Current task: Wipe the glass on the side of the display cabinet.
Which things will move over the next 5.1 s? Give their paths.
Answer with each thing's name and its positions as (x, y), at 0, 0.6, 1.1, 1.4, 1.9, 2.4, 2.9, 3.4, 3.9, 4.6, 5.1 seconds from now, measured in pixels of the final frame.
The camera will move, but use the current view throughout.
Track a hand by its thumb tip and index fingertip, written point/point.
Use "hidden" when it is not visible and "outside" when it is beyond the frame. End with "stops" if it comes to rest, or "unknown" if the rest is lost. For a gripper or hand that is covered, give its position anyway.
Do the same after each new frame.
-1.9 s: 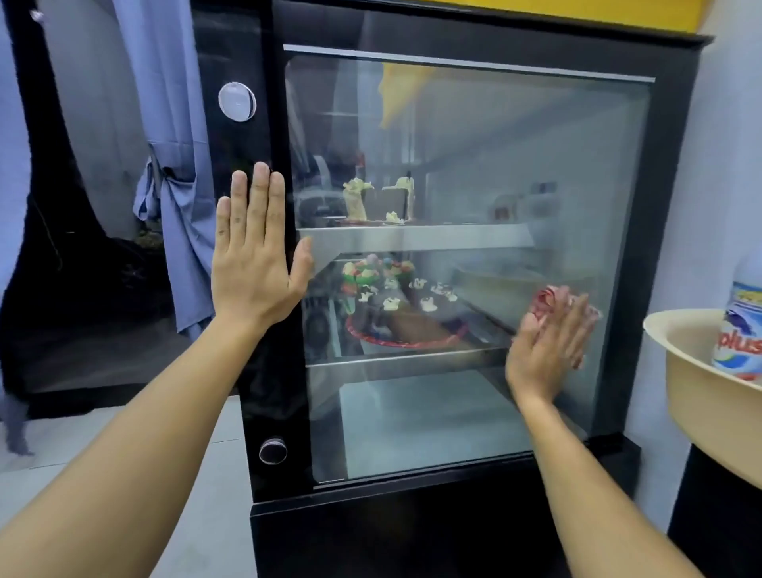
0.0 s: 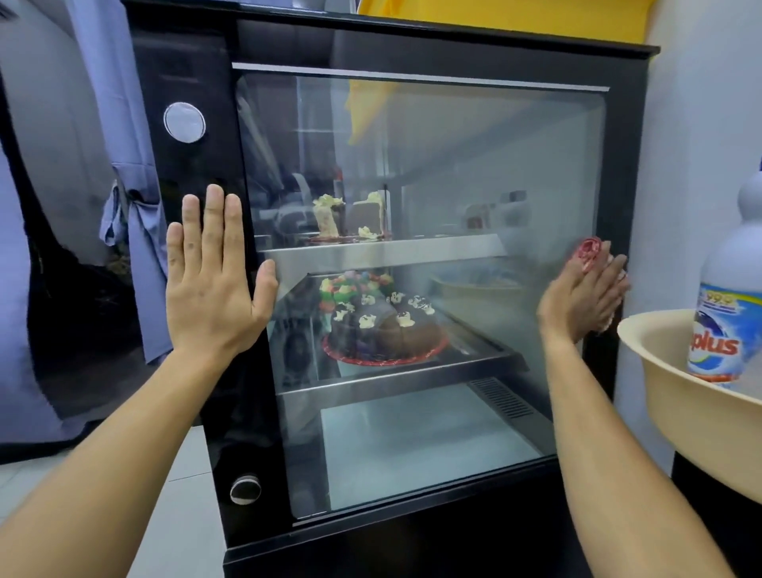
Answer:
red and white checkered cloth: (592, 265) (449, 366) (351, 398) (404, 367) (319, 387) (275, 495) (268, 519) (289, 477) (325, 446) (381, 337) (433, 319)
left hand: (262, 257)/(218, 198) (262, 257)/(219, 199) (260, 258)/(221, 200) (258, 259)/(222, 199) (247, 268)/(231, 205) (247, 268)/(228, 205) (247, 266)/(228, 205) (247, 268)/(228, 205) (262, 273)/(229, 206) (261, 296)/(227, 240) (272, 299)/(226, 241)
right hand: (588, 268)/(615, 256) (421, 380)/(441, 340) (324, 426)/(326, 383) (375, 363)/(410, 335) (289, 406)/(297, 360) (270, 543)/(240, 503) (271, 565)/(239, 519) (287, 513)/(251, 488) (283, 476)/(297, 424) (353, 357)/(360, 316) (408, 337)/(414, 298)

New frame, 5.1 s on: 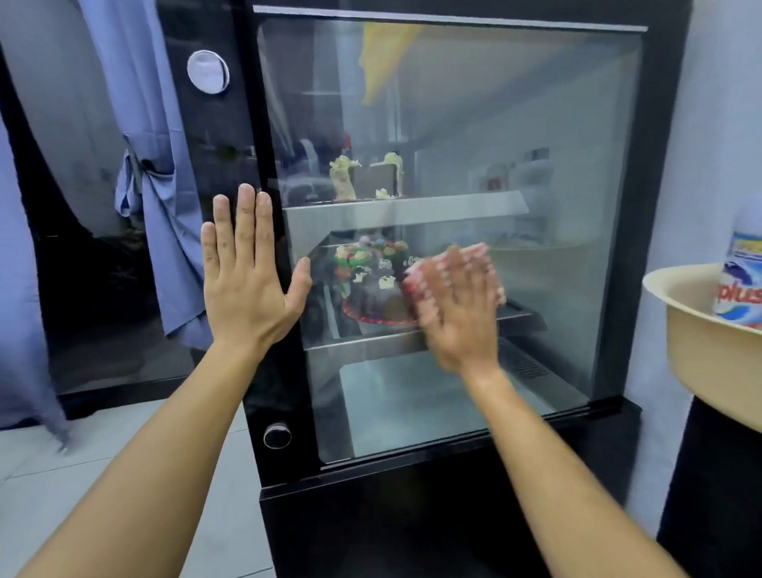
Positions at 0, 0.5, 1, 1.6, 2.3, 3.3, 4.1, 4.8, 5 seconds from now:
red and white checkered cloth: (454, 277) (484, 289) (562, 267) (603, 213) (623, 309) (638, 360) (612, 368) (461, 358) (581, 350)
right hand: (429, 294)/(435, 256) (459, 301)/(475, 260) (539, 276)/(569, 244) (587, 217)/(615, 198) (611, 312)/(628, 315) (651, 354)/(650, 368) (599, 362)/(612, 373) (431, 378)/(441, 340) (566, 353)/(598, 347)

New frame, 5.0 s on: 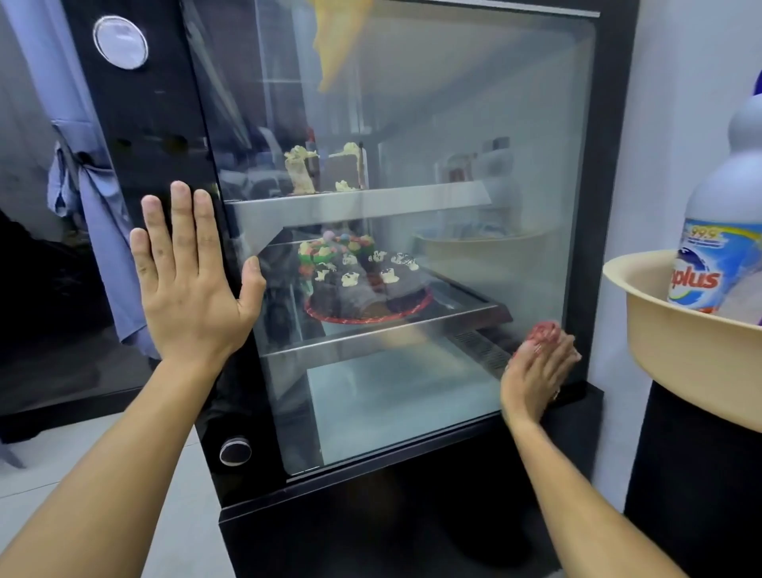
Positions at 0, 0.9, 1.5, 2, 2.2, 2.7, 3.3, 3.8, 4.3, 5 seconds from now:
red and white checkered cloth: (547, 340) (419, 397) (494, 374) (375, 323) (307, 408) (257, 466) (245, 447) (275, 468) (350, 451) (483, 393)
left hand: (246, 254)/(189, 195) (243, 255)/(188, 195) (243, 254)/(186, 195) (242, 255)/(188, 198) (239, 255)/(190, 198) (236, 272)/(201, 207) stops
right hand: (532, 343)/(562, 335) (415, 386)/(447, 385) (487, 379)/(508, 382) (341, 329)/(366, 293) (293, 436)/(269, 403) (246, 506)/(221, 466) (240, 491)/(206, 455) (280, 514)/(247, 482) (348, 495)/(319, 457) (464, 406)/(478, 372)

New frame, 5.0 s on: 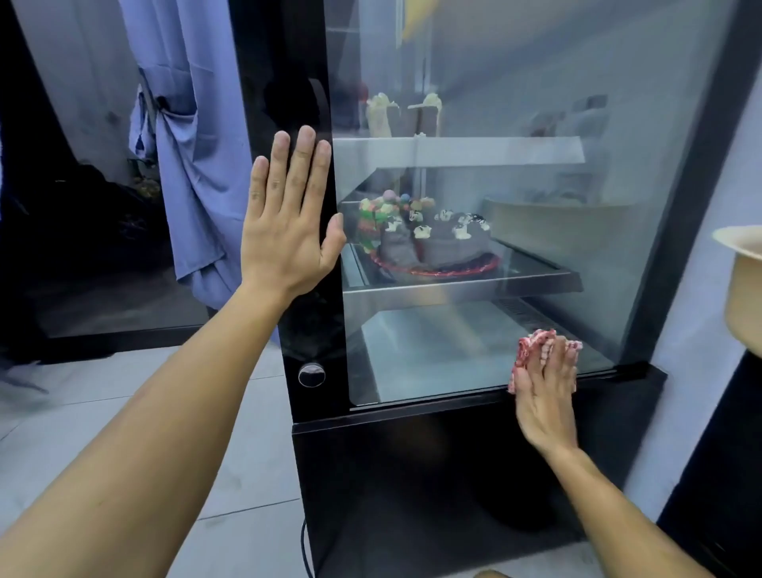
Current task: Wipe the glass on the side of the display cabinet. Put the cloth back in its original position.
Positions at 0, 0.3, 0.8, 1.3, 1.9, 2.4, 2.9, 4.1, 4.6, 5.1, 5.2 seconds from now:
red and white checkered cloth: (544, 356) (405, 362) (375, 367) (555, 334) (397, 156) (428, 7) outside outside outside outside outside
left hand: (331, 207)/(312, 141) (331, 207)/(313, 141) (333, 208)/(312, 145) (332, 208)/(311, 145) (324, 201)/(311, 135) (327, 52)/outside outside outside outside outside outside
right hand: (523, 366)/(540, 336) (369, 378)/(394, 340) (343, 374)/(367, 339) (527, 324)/(557, 330) (358, 186)/(378, 124) (399, 45)/outside outside outside outside outside outside

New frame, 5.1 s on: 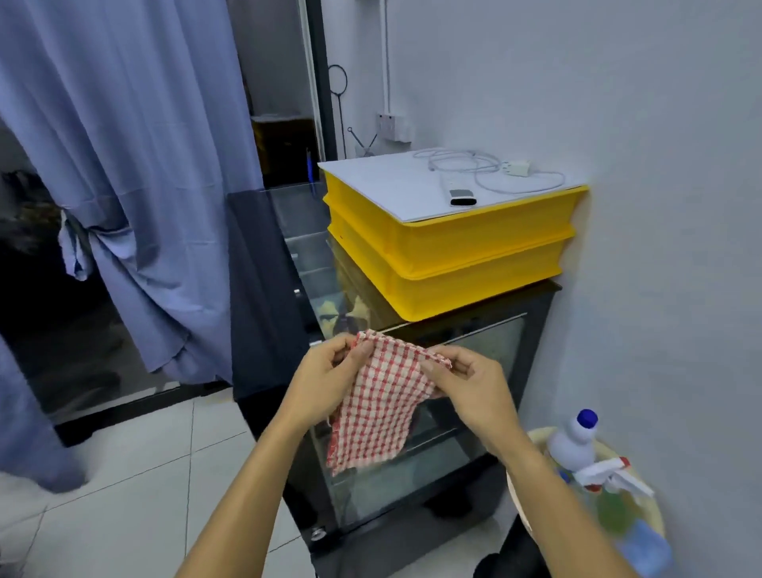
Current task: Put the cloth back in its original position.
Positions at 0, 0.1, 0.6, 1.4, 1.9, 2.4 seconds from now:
red and white checkered cloth: (381, 397) (402, 417) (546, 540) (554, 526) (540, 523) (534, 526)
left hand: (370, 341)/(378, 354) (390, 365)/(395, 380) (529, 509)/(531, 510) (542, 493)/(537, 485) (521, 492)/(529, 495) (512, 490)/(514, 493)
right hand: (426, 363)/(423, 353) (449, 391)/(442, 382) (604, 550)/(594, 534) (577, 551)/(605, 548) (521, 559)/(537, 537) (526, 576)/(538, 540)

